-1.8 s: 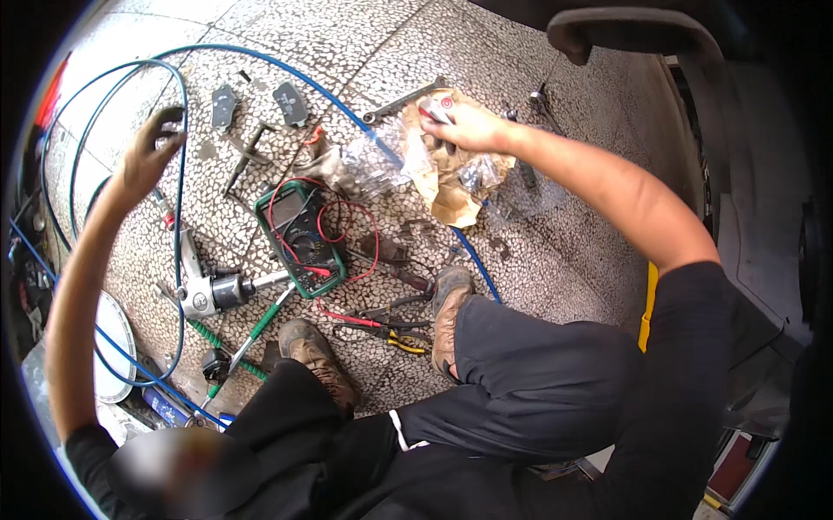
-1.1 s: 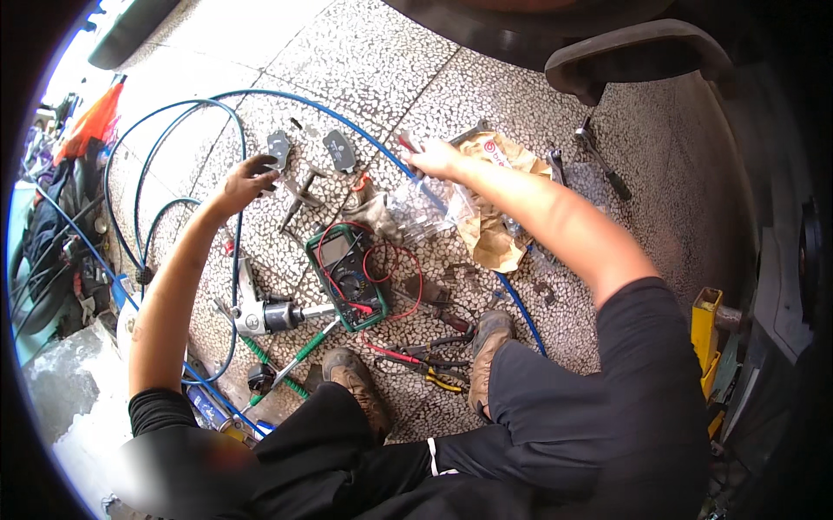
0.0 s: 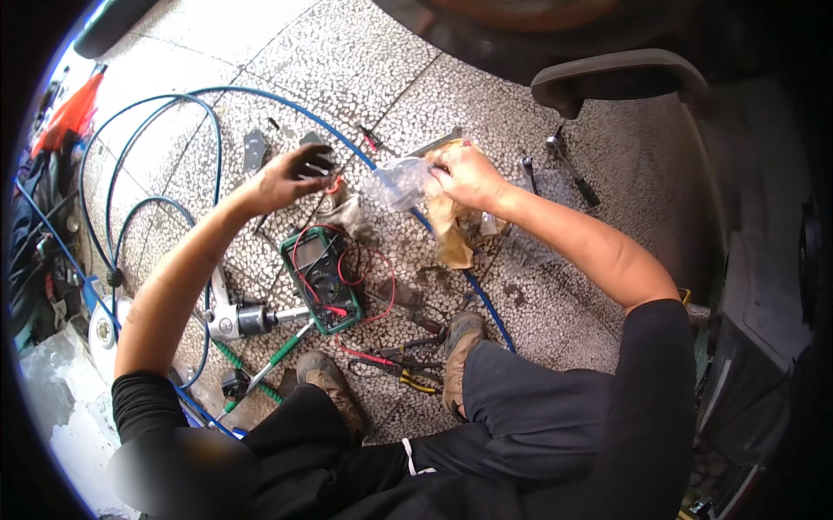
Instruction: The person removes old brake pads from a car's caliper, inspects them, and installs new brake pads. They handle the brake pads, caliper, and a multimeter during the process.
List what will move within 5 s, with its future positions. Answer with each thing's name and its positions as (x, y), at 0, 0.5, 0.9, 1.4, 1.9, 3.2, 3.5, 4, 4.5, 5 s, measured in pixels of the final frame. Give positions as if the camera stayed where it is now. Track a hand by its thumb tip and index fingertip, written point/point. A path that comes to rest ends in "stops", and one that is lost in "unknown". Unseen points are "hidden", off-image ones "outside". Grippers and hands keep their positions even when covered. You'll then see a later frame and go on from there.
clear plastic zip bag: (397, 183) (352, 159) (349, 124) (344, 106) (324, 94) (342, 111) (355, 111) (349, 113) (338, 118) (206, 180)
metal brake pad clip: hidden hidden hidden (322, 119) (319, 109) (379, 140) (389, 127) (388, 133) (411, 158) (435, 171)
metal brake pad clip: hidden hidden hidden (333, 136) (341, 131) (387, 153) (397, 143) (398, 154) (424, 174) (447, 193)
left hand: (329, 180)/(331, 150) (308, 147)/(343, 146) (289, 95)/(284, 94) (294, 42)/(267, 54) (271, 25)/(265, 7) (287, 49)/(281, 27) (296, 59)/(291, 37) (291, 54)/(285, 31) (281, 55)/(278, 40) (166, 154)/(171, 145)
right hand: (433, 174)/(432, 168) (401, 153)/(384, 157) (395, 141)/(400, 132) (395, 135)/(383, 123) (384, 131)/(377, 113) (378, 126)/(366, 119) (388, 121)/(376, 116) (395, 131)/(379, 126) (398, 159)/(385, 154) (441, 182)/(430, 180)

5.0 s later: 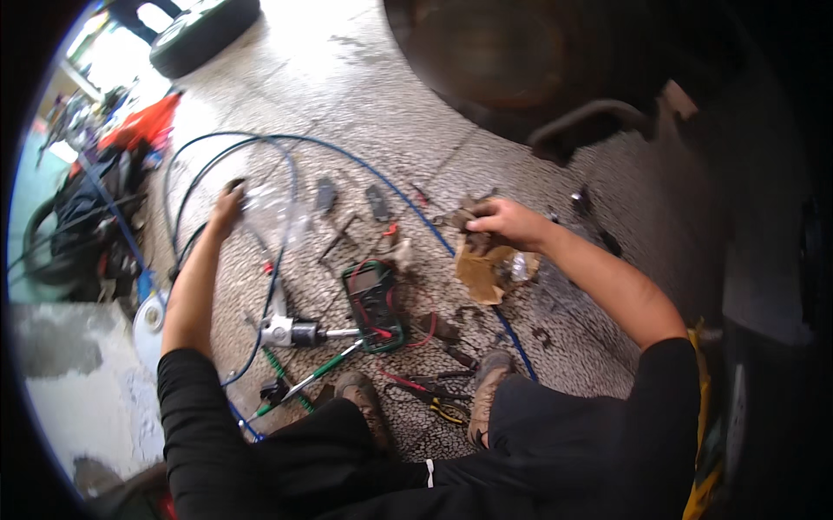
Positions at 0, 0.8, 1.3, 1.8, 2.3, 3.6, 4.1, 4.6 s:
brown Brembo paper bag: (492, 266) (486, 253) (494, 248) stops
metal brake pad clip: (466, 216) (496, 254) (508, 270) (506, 316) (496, 321) (480, 284) (477, 291) (480, 250)
metal brake pad clip: (475, 234) (502, 264) (513, 277) (505, 328) (497, 333) (491, 305) (485, 312) (479, 260)
left hand: (241, 183)/(245, 177) (438, 198)/(447, 203) (370, 216)/(369, 220) (260, 222)/(261, 226) (399, 267)/(418, 259) (416, 290)/(431, 287) (410, 283)/(424, 271) (459, 218)/(476, 230)
right hand: (470, 224)/(462, 224) (498, 234)/(492, 237) (526, 279)/(520, 278) (519, 319)/(510, 316) (505, 320)/(495, 318) (491, 293)/(475, 292) (483, 305)/(473, 302) (504, 260)/(496, 256)

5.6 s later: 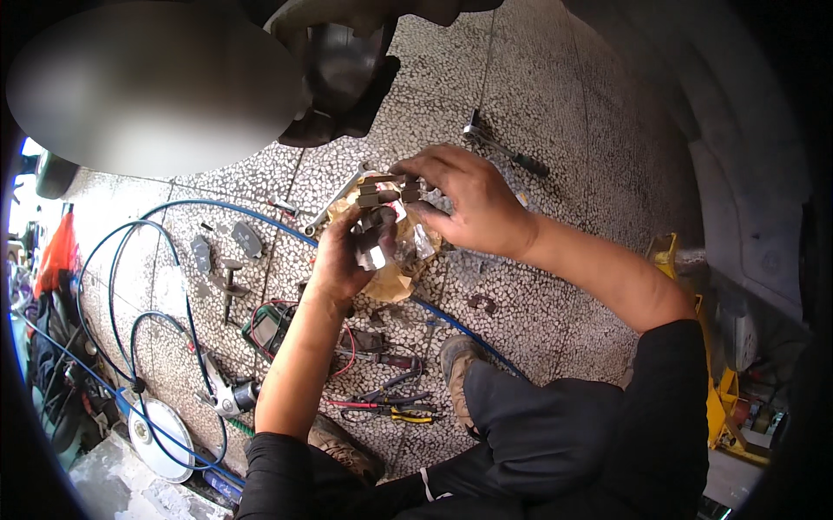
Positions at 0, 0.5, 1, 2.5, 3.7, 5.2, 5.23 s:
metal brake pad clip: (388, 191) (394, 170) (387, 196) (328, 119) (317, 127) (325, 123) (324, 124)
metal brake pad clip: (371, 255) (350, 239) (370, 247) (343, 224) (345, 235) (365, 215) (365, 216)
left hand: (356, 203)/(385, 195) (376, 209)/(369, 188) (381, 196)/(389, 198) (332, 136)/(344, 153) (336, 147)/(335, 150) (319, 129)/(345, 142) (319, 129)/(343, 144)
right hand: (415, 204)/(403, 166) (421, 197)/(411, 153) (398, 199)/(392, 187) (373, 80)/(386, 68) (340, 73)/(335, 83) (352, 74)/(345, 89) (353, 73)/(344, 87)

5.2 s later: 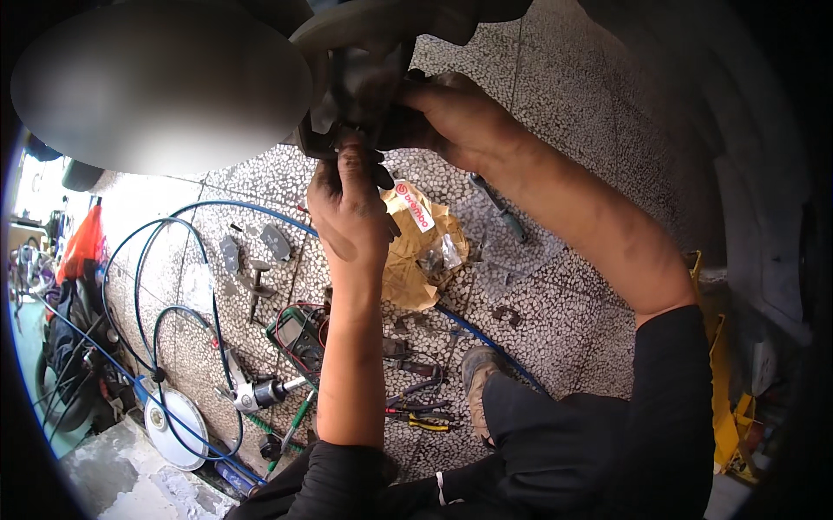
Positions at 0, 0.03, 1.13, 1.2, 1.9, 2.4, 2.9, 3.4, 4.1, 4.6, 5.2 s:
metal brake pad clip: (391, 227) (390, 228) (385, 217) (384, 217) (363, 231) (363, 220) (351, 207) (339, 195) (337, 204) (340, 211) (346, 209)
left hand: (345, 141)/(371, 154) (345, 142)/(370, 156) (347, 132)/(369, 156) (347, 131)/(367, 156) (308, 164)/(347, 159) (326, 166)/(347, 158) (335, 132)/(351, 134) (361, 180)/(356, 174) (359, 190)/(352, 186) (358, 197)/(354, 194) (368, 197)/(365, 194)
right hand: (377, 87)/(371, 101) (378, 86)/(370, 100) (371, 99)/(370, 105) (373, 99)/(371, 105) (389, 124)/(368, 137) (354, 132)/(344, 142) (361, 138)/(352, 144) (381, 128)/(370, 145) (383, 126)/(379, 142) (397, 121)/(377, 141) (396, 130)/(394, 153)

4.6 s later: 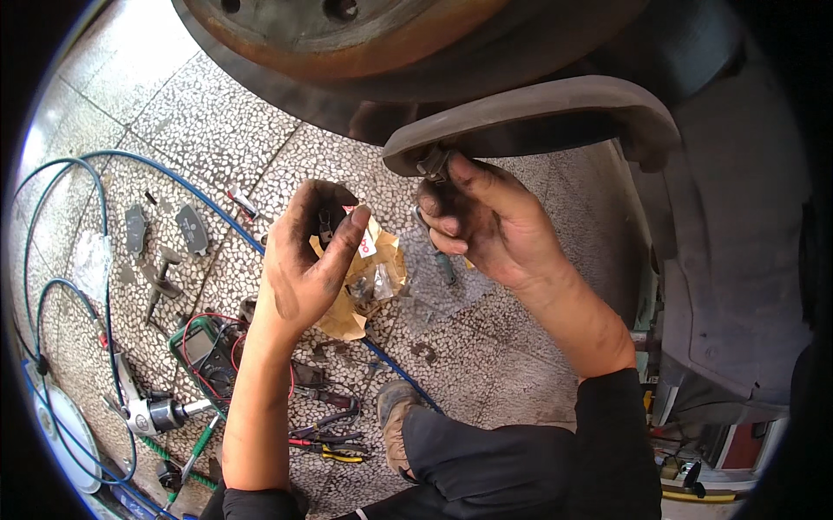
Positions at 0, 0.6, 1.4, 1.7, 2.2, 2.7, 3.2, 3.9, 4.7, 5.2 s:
metal brake pad clip: (328, 224) (340, 224) hidden hidden hidden hidden hidden (389, 254) (355, 282) (358, 284)
left hand: (362, 215)/(348, 207) (375, 219)/(363, 211) (380, 248)/(366, 239) (380, 265)/(370, 255) (397, 260)/(385, 251) (393, 262)/(387, 250) (384, 265)/(380, 257) (408, 257)/(395, 248) (383, 274)/(371, 263) (391, 274)/(374, 261)
right hand: (468, 155)/(418, 162) (465, 165)/(440, 185) (473, 123)/(457, 135) (454, 100)/(425, 104) (435, 118)/(432, 142) (432, 131)/(430, 146) (458, 123)/(437, 132) (468, 102)/(435, 107) (461, 97)/(434, 107) (461, 97)/(437, 114)

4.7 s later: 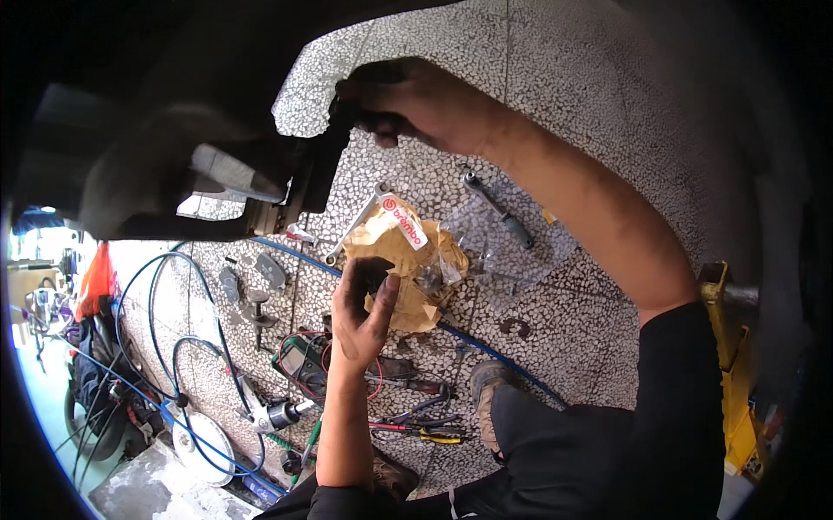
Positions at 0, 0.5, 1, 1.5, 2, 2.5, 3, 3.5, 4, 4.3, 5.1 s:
metal brake pad clip: (371, 292) (357, 300) (363, 316) (313, 284) (312, 263) (321, 272) (340, 273) (326, 182) (311, 145) (253, 153) (229, 169)
left hand: (395, 278)/(389, 269) (382, 284)/(375, 273) (326, 285)/(341, 270) (261, 298)/(294, 245) (288, 303)/(300, 265) (280, 293)/(303, 266) (319, 311)/(330, 277) (324, 264)/(346, 235) (252, 222)/(326, 185) (226, 208)/(302, 167) (239, 220)/(268, 147)
right hand: (345, 91)/(341, 112) (348, 89)/(349, 115) (365, 82)/(365, 120) (349, 281)/(349, 277) (345, 252)/(349, 260) (359, 251)/(349, 246) (371, 243)/(344, 222) (383, 126)/(367, 126) (378, 76)/(348, 76) (337, 60)/(303, 57) outside/(266, 31)

